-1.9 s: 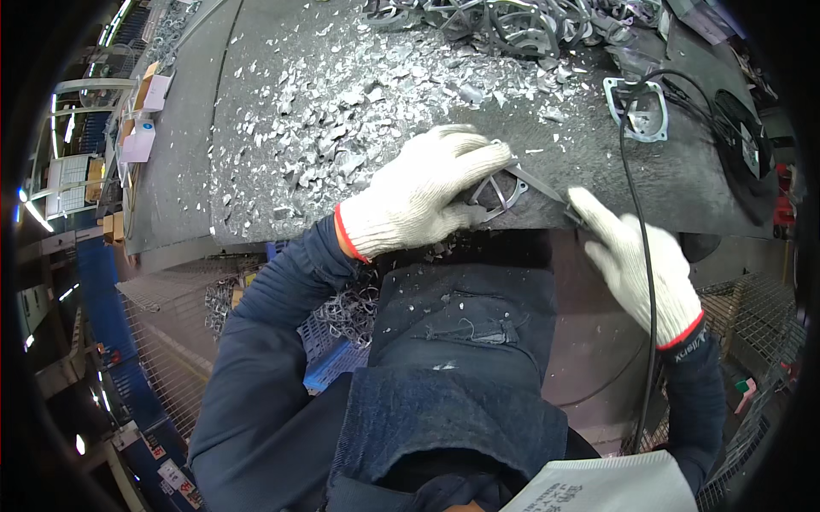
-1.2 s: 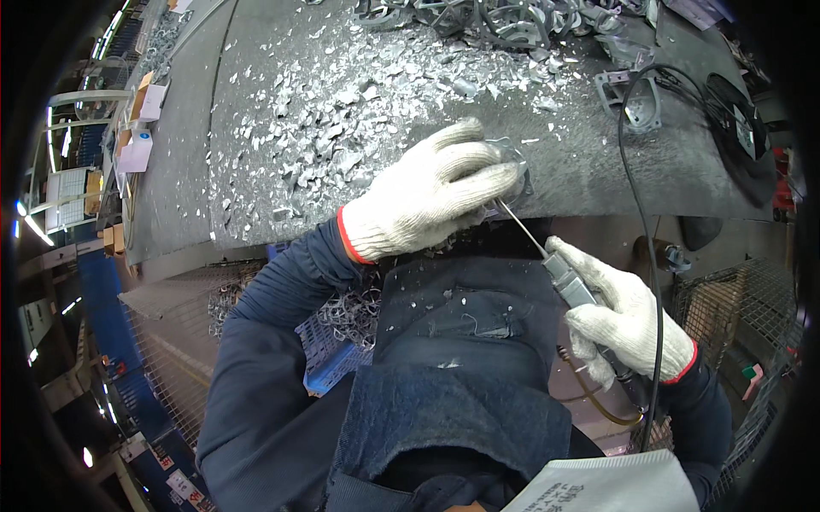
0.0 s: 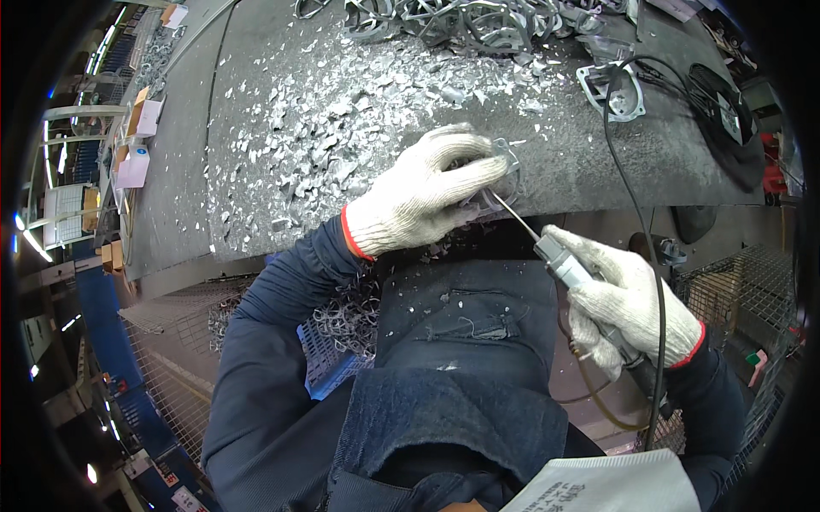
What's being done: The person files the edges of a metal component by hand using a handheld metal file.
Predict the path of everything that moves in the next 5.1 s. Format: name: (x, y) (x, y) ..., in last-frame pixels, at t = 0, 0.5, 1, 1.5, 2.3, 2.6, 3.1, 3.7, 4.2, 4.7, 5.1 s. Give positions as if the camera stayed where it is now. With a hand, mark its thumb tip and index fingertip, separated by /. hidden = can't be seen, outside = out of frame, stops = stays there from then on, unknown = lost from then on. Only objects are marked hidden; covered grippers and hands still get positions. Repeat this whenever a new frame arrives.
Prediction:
gray pneumatic file tool: (566, 266) (564, 284) (590, 263) (546, 252) (553, 255) (562, 239) (538, 287) (529, 283) (534, 254) (551, 278) (555, 243)
cast metal frame with cross ribs: (488, 177) (486, 174) (482, 158) (502, 174) (477, 175) (473, 162) (497, 159) (512, 157) (511, 147) (504, 159) (489, 195)
left hand: (465, 211)/(506, 166) (467, 208)/(507, 159) (464, 182)/(479, 119) (467, 181)/(487, 133) (464, 191)/(479, 124) (425, 143)/(490, 114) (428, 135)/(491, 110) (453, 138)/(503, 112) (469, 157)/(482, 142) (466, 137)/(482, 143) (470, 153)/(488, 171)
right hand: (570, 285)/(552, 240) (572, 308)/(559, 237) (577, 300)/(597, 227) (532, 288)/(556, 211) (552, 291)/(559, 210) (556, 282)/(558, 196) (523, 318)/(528, 241) (517, 311)/(528, 244) (520, 284)/(539, 221) (537, 300)/(551, 235) (573, 271)/(553, 223)

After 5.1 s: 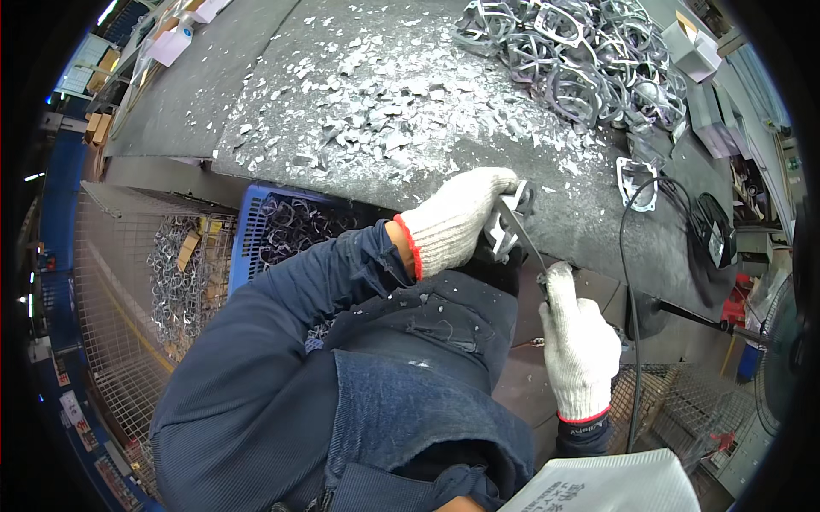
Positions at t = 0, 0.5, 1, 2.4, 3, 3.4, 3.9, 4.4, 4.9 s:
gray pneumatic file tool: (545, 282) (539, 290) (544, 280) (498, 297) (504, 303) (506, 305) (516, 310) (521, 291) (515, 290)
cast metal frame with cross ribs: (509, 220) (505, 229) (507, 231) (523, 218) (479, 149) (479, 149) (484, 156) (487, 173) (493, 174)
left hand: (510, 180)/(519, 201) (507, 196)/(515, 213) (513, 198)/(518, 219) (496, 211)/(537, 185) (436, 150)/(436, 103) (429, 157)/(437, 122) (481, 181)/(496, 127) (477, 199)/(505, 142) (479, 193)/(509, 146)
right hand: (549, 311)/(551, 265) (541, 324)/(544, 274) (550, 310)/(550, 265) (485, 324)/(512, 265) (488, 321)/(510, 277) (483, 322)/(501, 283) (496, 329)/(535, 284) (510, 320)/(532, 261) (506, 313)/(526, 258)

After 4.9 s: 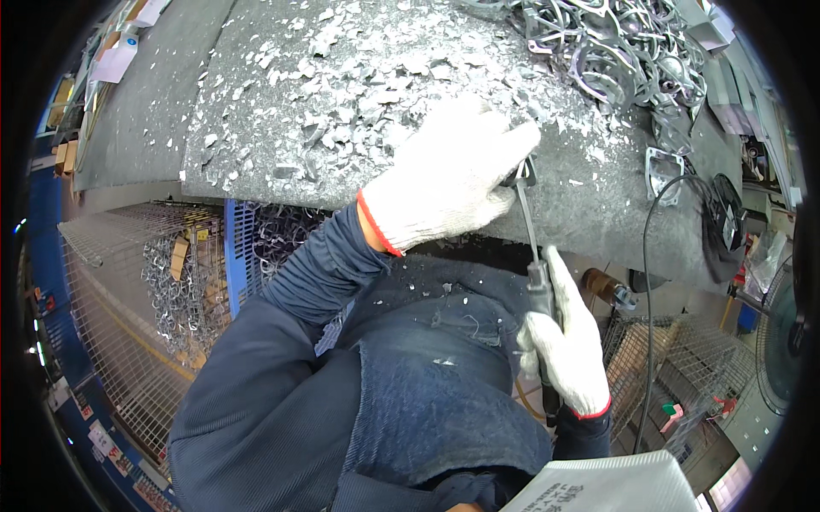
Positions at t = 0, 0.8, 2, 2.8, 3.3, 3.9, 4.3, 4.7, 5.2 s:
gray pneumatic file tool: (539, 289) (562, 233) (549, 290) (552, 307) (543, 288) (541, 283) (549, 282) (544, 307) (553, 305)
cast metal frame with cross ribs: (515, 169) (540, 122) hidden hidden hidden hidden hidden hidden hidden
cast metal frame with cross ribs: outside outside outside (534, 182) (535, 188) (537, 185) (538, 186) (541, 185) (544, 187)
left hand: (498, 187)/(533, 135) (521, 181)/(545, 142) (563, 8)/outside (502, 186)/(514, 122) (499, 218)/(544, 165) (505, 219)/(544, 164) (508, 221)/(546, 165) (505, 220)/(552, 177) (498, 225)/(560, 193)
right hand: (533, 318)/(548, 251) (576, 284)/(576, 227) (534, 316)/(562, 269) (539, 325)/(566, 280) (530, 314)/(556, 266) (533, 316)/(551, 263) (538, 312)/(561, 259) (534, 336)/(549, 271) (564, 329)/(537, 274)

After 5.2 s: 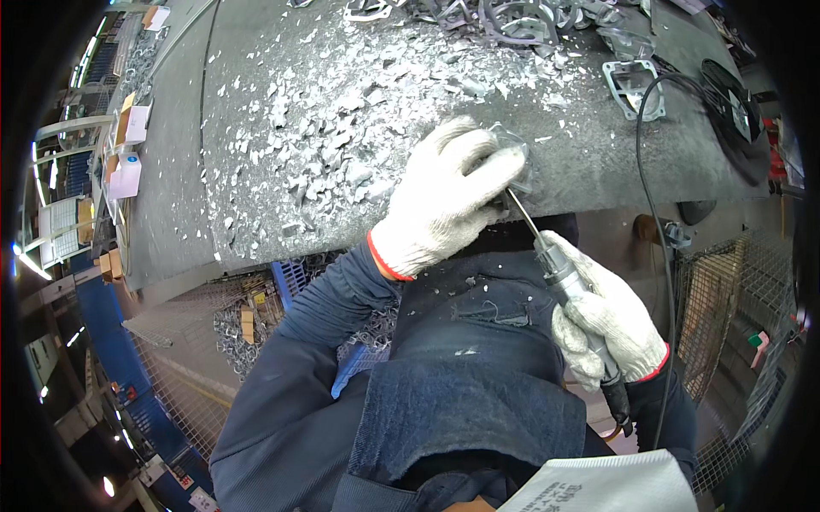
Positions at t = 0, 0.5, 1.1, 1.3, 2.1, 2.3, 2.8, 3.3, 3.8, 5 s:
gray pneumatic file tool: (561, 274) (561, 290) (557, 274) (554, 278) (557, 243) (561, 273) (562, 278) (574, 259) (564, 280) (553, 279)
left hand: (489, 211)/(524, 158) (490, 210)/(527, 162) (497, 207)/(525, 151) (496, 208)/(524, 152) (490, 206)/(518, 145) (497, 203)/(510, 134) (512, 191)/(513, 139) (518, 195)/(513, 148) (494, 195)/(514, 134) (496, 196)/(520, 137)
right hand: (567, 298)/(544, 246) (562, 325)/(546, 261) (561, 305)/(561, 229) (556, 309)/(558, 234) (571, 285)/(570, 225) (554, 300)/(565, 235) (560, 311)/(558, 245) (565, 294)/(580, 229) (560, 309)/(562, 245) (550, 302)/(544, 246)

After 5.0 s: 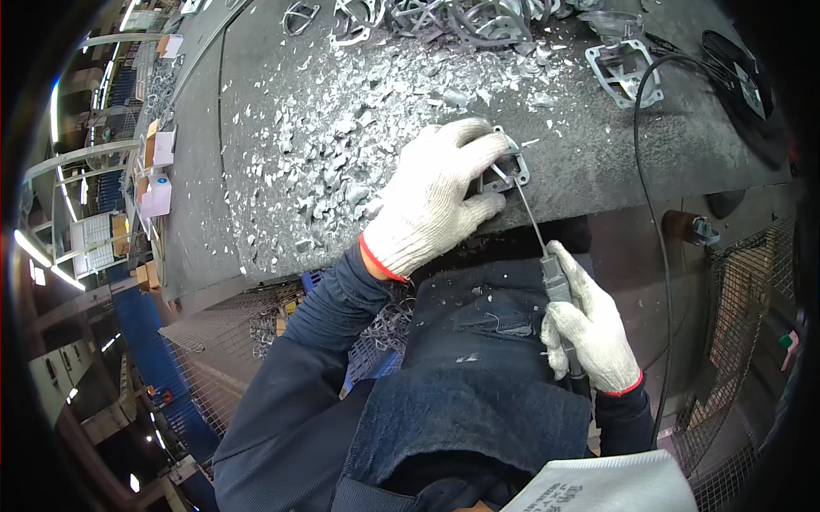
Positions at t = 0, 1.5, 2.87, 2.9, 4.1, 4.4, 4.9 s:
gray pneumatic file tool: (557, 287) (584, 228) (576, 260) (575, 260) (579, 274) (584, 281) (586, 238)
left hand: (491, 205)/(508, 142) (491, 200)/(516, 143) (494, 206)/(516, 149) (494, 206)/(517, 149) (488, 210)/(524, 163) (489, 214)/(526, 176) (493, 204)/(527, 161)
right hand: (552, 311)/(549, 253) (599, 267)/(588, 204) (578, 296)/(564, 231) (576, 293)/(561, 229) (578, 295)/(561, 238) (589, 311)/(566, 257) (604, 276)/(586, 204)

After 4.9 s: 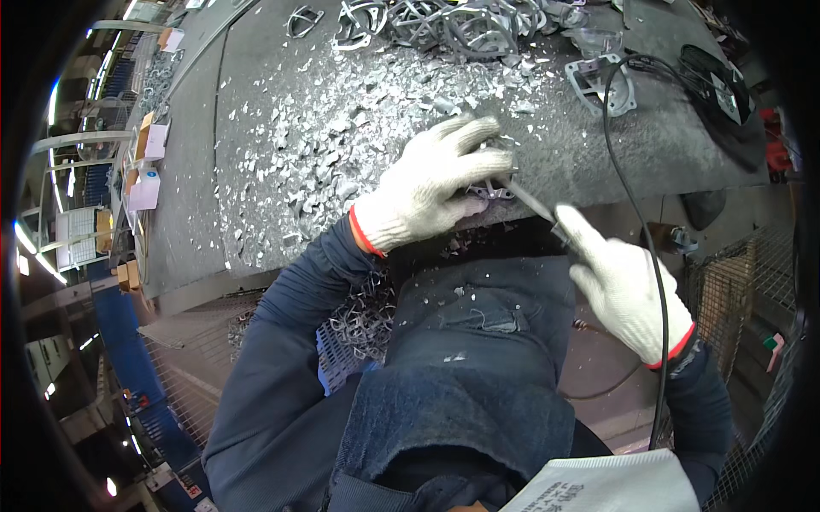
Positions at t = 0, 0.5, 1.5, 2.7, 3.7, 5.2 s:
gray pneumatic file tool: (564, 234) (566, 262) (560, 259) (550, 276) (579, 239) (561, 206)
cast metal frame with cross ribs: (488, 173) (484, 162) (488, 173) (495, 182) (494, 184) (479, 187)
left hand: (476, 203)/(509, 162) (466, 192)/(492, 132) (478, 201)/(488, 143) (469, 215)/(497, 166) (477, 208)/(506, 166) (466, 221)/(483, 155)
right hand: (582, 271)/(564, 202) (572, 297)/(565, 228) (562, 292)/(560, 226) (551, 297)/(535, 255) (587, 269)/(568, 196) (593, 231)/(557, 182)

